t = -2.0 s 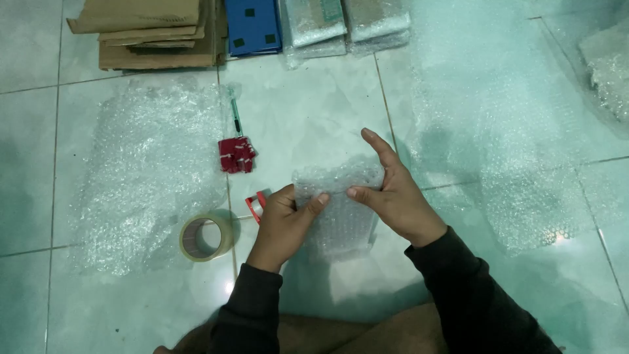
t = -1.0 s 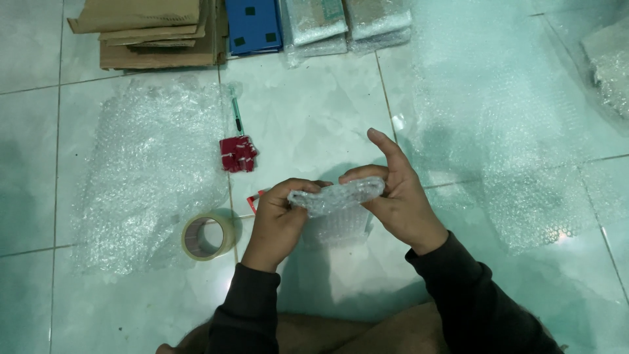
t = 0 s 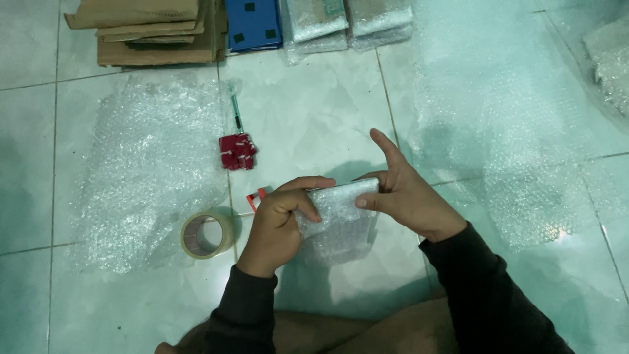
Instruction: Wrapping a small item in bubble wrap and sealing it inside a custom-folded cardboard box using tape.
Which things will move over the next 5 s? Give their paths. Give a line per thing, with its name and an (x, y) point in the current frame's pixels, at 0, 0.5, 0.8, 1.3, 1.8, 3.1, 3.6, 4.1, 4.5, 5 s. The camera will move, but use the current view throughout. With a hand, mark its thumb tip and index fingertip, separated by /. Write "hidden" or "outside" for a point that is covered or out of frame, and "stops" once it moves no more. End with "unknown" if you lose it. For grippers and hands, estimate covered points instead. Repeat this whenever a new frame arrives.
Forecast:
bubble-wrapped blue item: (337, 219) (346, 217) (351, 233) (348, 238) (347, 240) (324, 229) (327, 226) (325, 225) (328, 227) (331, 228)
left hand: (312, 205)/(320, 226) (303, 216)/(314, 176) (320, 221)/(320, 190) (333, 230)/(326, 201) (333, 228)/(330, 212) (315, 207)/(306, 193) (314, 207)/(307, 192) (315, 199)/(308, 195) (310, 198)/(307, 196) (308, 198)/(307, 195)
right hand: (358, 208)/(378, 135) (351, 210)/(377, 126) (359, 209)/(376, 131) (337, 227)/(352, 140) (342, 225)/(347, 146) (333, 211)/(330, 223) (330, 203)/(329, 218) (332, 210)/(330, 217) (332, 211)/(334, 216) (330, 211)/(345, 218)

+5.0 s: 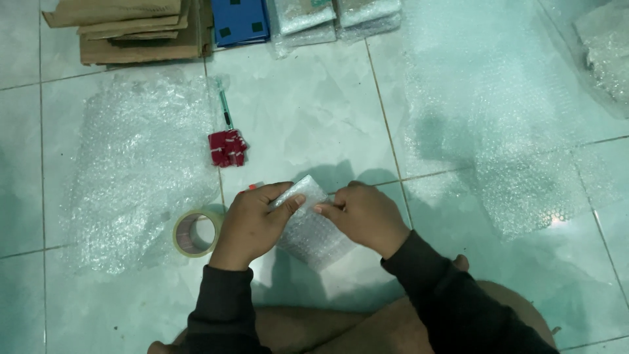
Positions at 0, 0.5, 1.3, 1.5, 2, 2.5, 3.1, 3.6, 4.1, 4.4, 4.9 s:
bubble-wrapped blue item: (316, 225) (322, 231) (350, 208) stops
red tape dispenser: (254, 186) (254, 186) (282, 197) (285, 197) (298, 181) (309, 179) (288, 171) (282, 169) (280, 169) (282, 170) (287, 169)
left hand: (297, 194)/(297, 190) (290, 210)/(276, 196) (306, 212)/(276, 179) (293, 222)/(271, 175) (309, 208)/(282, 158) (320, 201)/(294, 150) (316, 194)/(276, 142) (308, 195)/(266, 145) (297, 199)/(258, 145) (297, 203)/(256, 146) (307, 189)/(262, 147)
right hand: (321, 206)/(337, 213) (341, 202)/(354, 202) (367, 167)/(374, 165) (337, 183)/(348, 175) (316, 206)/(316, 190) (322, 187)/(318, 195) (320, 195)/(318, 211) (314, 205)/(318, 224) (316, 207)/(323, 223) (317, 204)/(324, 219) (314, 198)/(322, 206)

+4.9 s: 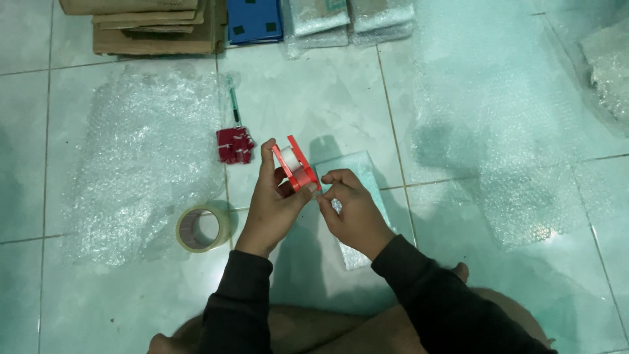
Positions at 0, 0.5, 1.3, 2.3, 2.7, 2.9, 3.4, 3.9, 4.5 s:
bubble-wrapped blue item: (359, 205) (359, 205) (338, 199) (350, 197) (344, 193) (343, 194) (343, 192) (346, 191) (341, 194)
red tape dispenser: (296, 166) (281, 178) (257, 203) stops
left hand: (313, 188)/(269, 143) (300, 193)/(265, 158) (309, 173)/(305, 153) (315, 203)/(326, 176) (315, 202)/(320, 164) (316, 203)/(319, 164) (317, 207)/(322, 166) (313, 209)/(324, 166) (308, 199)/(320, 167)
right hand: (319, 197)/(326, 206) (355, 178)/(382, 152) (358, 182)/(376, 130) (367, 160)/(364, 168) (334, 198)/(328, 199) (333, 198)/(329, 205) (338, 193)/(337, 217) (334, 183)/(343, 218) (329, 208)/(330, 204)

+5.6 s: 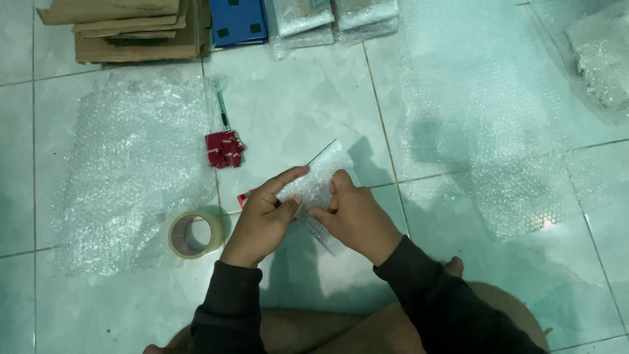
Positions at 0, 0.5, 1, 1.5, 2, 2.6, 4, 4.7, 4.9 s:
bubble-wrapped blue item: (324, 194) (323, 157) (334, 166) (309, 170) (340, 216) (340, 216) (340, 216) (324, 178) (329, 174)
creased brown cardboard sheet: (111, 10) (111, 10) (111, 10) (111, 10) (111, 10) outside (334, 124) (294, 111) (287, 107)
left hand: (293, 198)/(305, 169) (262, 171)/(249, 151) (306, 198)/(284, 186) (302, 196)/(271, 186) (176, 83)/(185, 95) outside (273, 172)/(254, 166) (254, 164)/(244, 167) (247, 164)/(238, 166)
right hand: (312, 210)/(334, 197) (380, 144)/(379, 146) (371, 157)/(391, 137) (360, 167)/(368, 141) (297, 72)/(305, 59) outside (402, 151)/(411, 132) (361, 169)/(379, 159) (364, 168)/(372, 164)

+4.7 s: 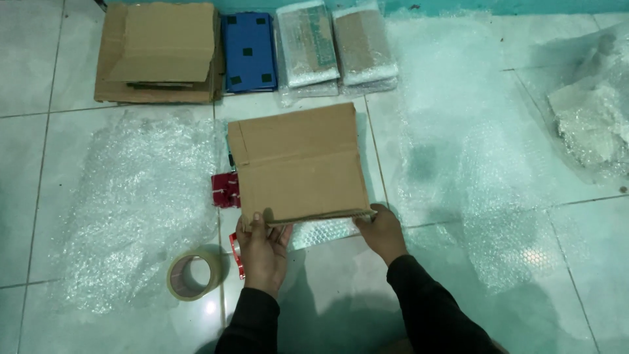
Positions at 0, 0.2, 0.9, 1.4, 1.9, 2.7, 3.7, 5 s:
bubble-wrapped blue item: (324, 232) (330, 229) (441, 156) (387, 175) (347, 209) (326, 204) (325, 217) (326, 213)
creased brown cardboard sheet: (298, 164) (292, 160) (310, 174) (316, 195) (321, 187) stops
left hand: (255, 211)/(244, 211) (248, 211)/(238, 210) (265, 221)/(257, 220) (295, 228)/(262, 234) (287, 230)/(292, 203) (287, 232)/(276, 216) (309, 246)/(283, 229) (317, 249)/(323, 235)
right hand: (358, 218)/(375, 207) (361, 217)/(369, 212) (488, 184)/(486, 180) (450, 182)/(458, 173) (413, 190)/(407, 181) (373, 205)/(386, 191) (369, 222)/(379, 209) (367, 232)/(364, 228)

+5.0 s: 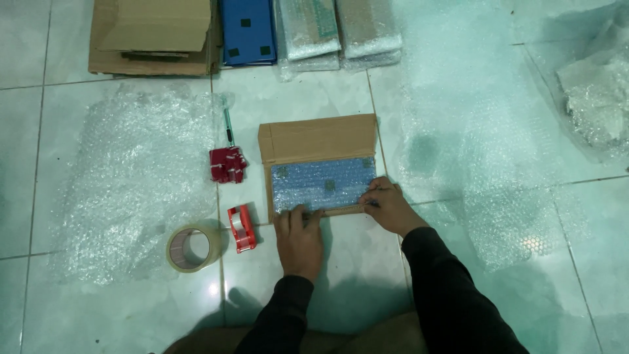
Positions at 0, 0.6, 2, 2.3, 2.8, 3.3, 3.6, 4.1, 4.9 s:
bubble-wrapped blue item: (323, 185) (324, 186) (320, 183) (318, 183) (321, 189) (326, 208) (322, 216) (312, 210) (311, 204)
creased brown cardboard sheet: (319, 165) (320, 165) (318, 166) (317, 163) (312, 178) (319, 190) (328, 201) (331, 208) (329, 195)
left hand: (314, 224)/(319, 210) (334, 246)/(330, 209) (310, 215)/(315, 208) (308, 215)/(314, 205) (308, 215)/(315, 206) (307, 219)/(291, 205) (299, 215)/(280, 198) (296, 199)/(305, 191) (300, 195)/(309, 185)
right hand: (365, 207)/(361, 204) (365, 217)/(360, 208) (362, 207)/(353, 188) (349, 196)/(349, 168) (334, 163)/(333, 163) (343, 189)/(341, 182) (347, 206)/(353, 199) (342, 213)/(341, 199) (353, 205)/(351, 185)

